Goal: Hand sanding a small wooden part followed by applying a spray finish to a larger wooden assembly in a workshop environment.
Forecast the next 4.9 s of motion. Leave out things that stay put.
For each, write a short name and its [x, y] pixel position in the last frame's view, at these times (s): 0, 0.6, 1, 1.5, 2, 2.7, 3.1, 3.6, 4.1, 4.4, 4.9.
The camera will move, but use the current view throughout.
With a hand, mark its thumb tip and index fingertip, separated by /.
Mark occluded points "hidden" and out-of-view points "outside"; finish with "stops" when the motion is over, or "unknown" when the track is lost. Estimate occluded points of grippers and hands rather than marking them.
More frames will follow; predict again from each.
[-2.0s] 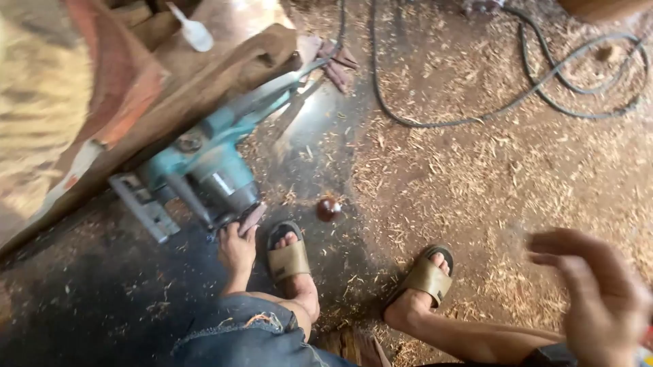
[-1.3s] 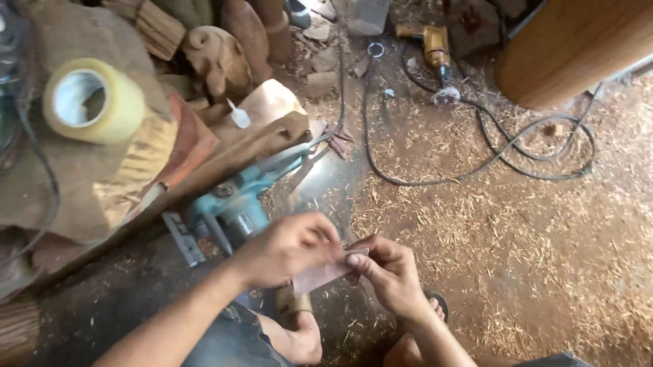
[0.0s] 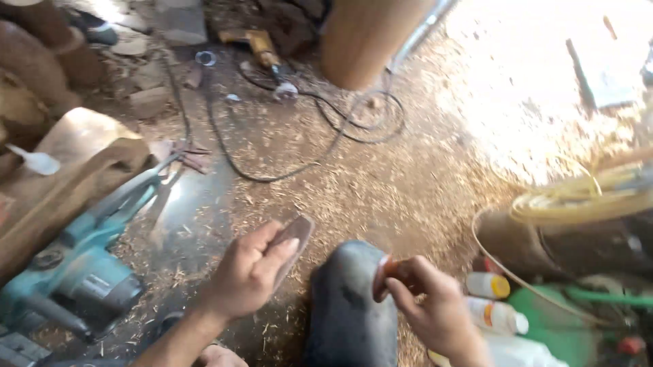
folded piece of sandpaper: [293, 243] [378, 274] [381, 278] [384, 261] [385, 266] [382, 267] [367, 233] [391, 275] [383, 273] [393, 275] [383, 265]
small round wooden lid with knob: [385, 277] [386, 290] [386, 283] [391, 278] [392, 276] [393, 273] [394, 280] [398, 281] [390, 280] [394, 277] [389, 275]
left hand: [289, 245]/[287, 266] [387, 274]/[366, 283] [385, 278]/[371, 290] [390, 252]/[380, 262] [390, 259]/[382, 266] [388, 244]/[379, 257] [378, 216]/[362, 233] [396, 266]/[382, 272] [387, 268]/[378, 274] [399, 275]/[387, 273] [387, 246]/[376, 256]
right hand: [387, 279]/[388, 286] [392, 306]/[398, 285] [399, 292]/[400, 279] [399, 290]/[399, 275] [401, 287]/[399, 271] [400, 283]/[397, 275] [406, 287]/[404, 280] [402, 291]/[405, 280] [403, 291]/[404, 279] [404, 289]/[406, 275] [403, 285]/[405, 272]

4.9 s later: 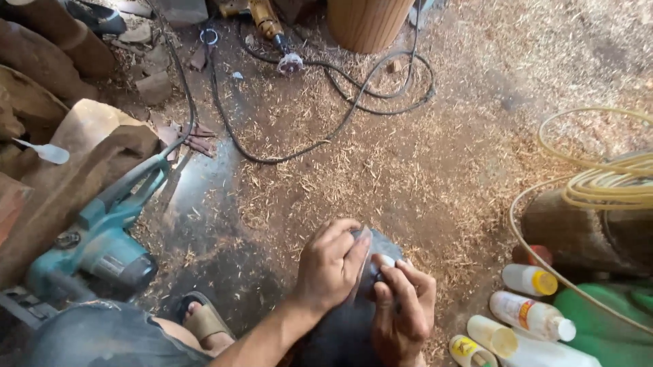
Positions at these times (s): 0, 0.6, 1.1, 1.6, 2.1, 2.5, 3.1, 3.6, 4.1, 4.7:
folded piece of sandpaper: [362, 260] [366, 261] [363, 277] [369, 267] [364, 259] [289, 263] [342, 282] [299, 335] [356, 282] [372, 275]
small round wooden lid with knob: [380, 268] [380, 268] [379, 272] [386, 275] [384, 271] [374, 273] [350, 280] [356, 289] [376, 299] [369, 285]
left hand: [366, 238]/[357, 249] [376, 235]/[363, 248] [366, 276]/[354, 273] [377, 252]/[367, 254] [369, 238]/[362, 252] [292, 239]/[295, 263] [334, 339]/[319, 339] [300, 342]/[276, 344] [358, 274]/[344, 299] [376, 271]/[361, 287]
right hand: [384, 284]/[389, 268] [383, 285]/[385, 268] [379, 290]/[385, 273] [386, 294]/[391, 278] [383, 291]/[389, 275] [375, 290]/[379, 270] [354, 305]/[356, 286] [375, 305]/[372, 285] [391, 299]/[382, 281] [385, 283]/[371, 271]

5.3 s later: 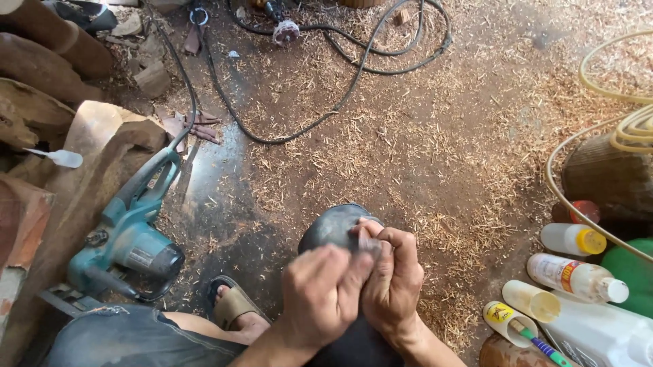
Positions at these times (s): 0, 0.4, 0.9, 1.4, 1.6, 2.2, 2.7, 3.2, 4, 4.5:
folded piece of sandpaper: [366, 253] [337, 260] [356, 249] [346, 268] [353, 243] [339, 268] [350, 238] [318, 291] [331, 256] [360, 247]
small round wooden lid with knob: [373, 245] [358, 266] [355, 274] [357, 257] [356, 255] [351, 249] [351, 269] [354, 265] [366, 279] [378, 252]
left hand: [365, 260]/[346, 281] [333, 252]/[321, 280] [359, 238]/[340, 263] [344, 276]/[335, 297] [356, 226]/[346, 249] [334, 266]/[333, 285] [356, 218]/[334, 249] [316, 299]/[307, 315] [325, 251]/[319, 266] [363, 247]/[349, 248]
right hand: [386, 247]/[376, 234] [376, 254]/[356, 234] [370, 252]/[355, 239] [370, 247]/[351, 238] [366, 254]/[353, 249] [366, 244]/[348, 234] [370, 252]/[354, 250] [371, 252]/[350, 239] [375, 306]/[400, 282] [380, 269]/[388, 243]

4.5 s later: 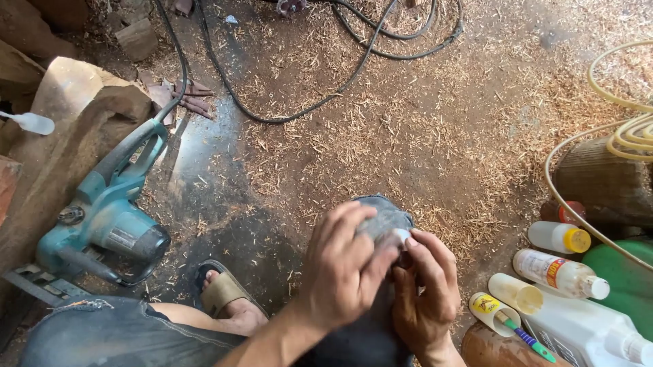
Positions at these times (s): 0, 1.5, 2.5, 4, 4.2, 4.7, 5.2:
folded piece of sandpaper: [388, 247] [358, 225] [364, 247] [343, 196] [326, 192] [338, 246] [330, 229]
small round wooden lid with knob: [401, 252] [383, 246] [385, 247] [378, 247] [381, 247] [386, 261] [385, 263]
left hand: [394, 248]/[374, 247] [361, 212]/[351, 225] [367, 248]/[351, 256] [350, 177]/[335, 204] [326, 206]/[325, 187] [353, 240]/[333, 224] [348, 235]/[323, 187]
right hand: [403, 269]/[412, 243] [390, 259]/[399, 237] [391, 267]/[393, 249] [389, 262]/[391, 241] [388, 264]/[397, 240] [383, 274]/[395, 258] [386, 280]/[399, 259]

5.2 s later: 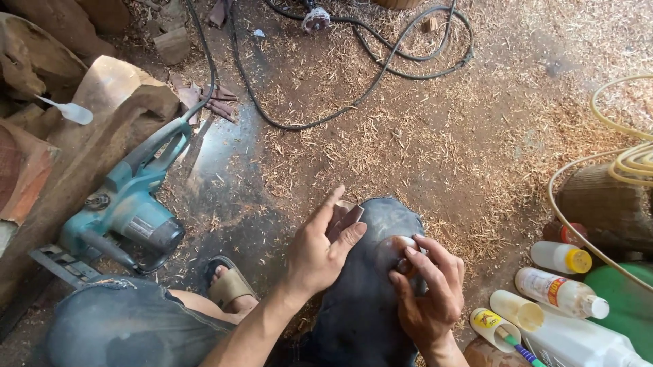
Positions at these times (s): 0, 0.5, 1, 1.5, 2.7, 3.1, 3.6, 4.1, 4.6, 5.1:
folded piece of sandpaper: [346, 222] [335, 247] [339, 250] [365, 271] [383, 240] [397, 231] [375, 264] [348, 277] [393, 221] [375, 250]
left hand: [363, 227]/[341, 184] [347, 233]/[347, 209] [346, 248]/[348, 245] [373, 284]/[363, 257] [382, 246]/[390, 232] [391, 236]/[400, 217] [369, 280]/[377, 257] [347, 294]/[348, 271] [393, 232]/[402, 219] [372, 264]/[379, 245]
right hand: [396, 272]/[409, 253] [399, 273]/[411, 255] [397, 272]/[409, 254] [400, 271]/[409, 251] [392, 270]/[403, 253] [391, 267]/[400, 252] [393, 264]/[402, 248] [398, 268]/[402, 246] stops

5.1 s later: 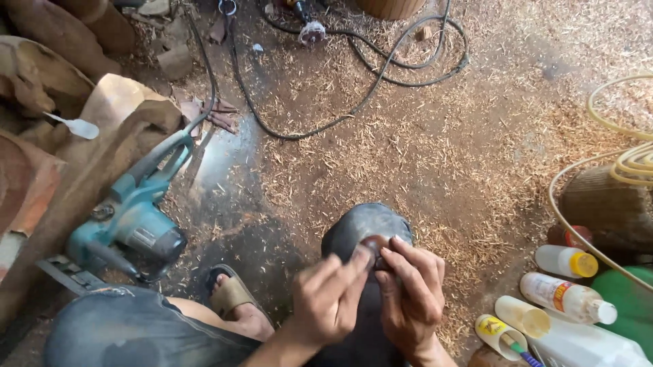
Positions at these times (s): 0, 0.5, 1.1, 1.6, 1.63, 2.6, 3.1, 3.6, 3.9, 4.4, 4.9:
folded piece of sandpaper: [363, 256] [362, 243] [356, 250] [363, 228] [362, 243] [361, 253] [366, 223] [334, 227] [352, 258] [362, 225] [370, 252]
small round wooden lid with knob: [377, 253] [384, 250] [377, 249] [382, 248] [381, 247] [384, 261] [382, 262] [381, 262] [382, 268] [379, 264] [386, 260]
left hand: [360, 270]/[367, 251] [364, 255]/[369, 236] [354, 265]/[361, 246] [367, 241]/[373, 224] [364, 247]/[371, 230] [365, 266]/[368, 252] [368, 235]/[376, 217] [333, 219]/[332, 204] [356, 263]/[339, 274] [367, 217]/[355, 234] [375, 250]/[355, 267]
right hand: [384, 272]/[386, 253] [395, 266]/[392, 248] [383, 265]/[389, 248] [387, 260]/[390, 239] [386, 262]/[391, 241] [382, 278]/[394, 245] [373, 279]/[403, 245] [383, 280]/[397, 254] [382, 287]/[394, 263] [375, 276]/[392, 258] [378, 277]/[395, 267]

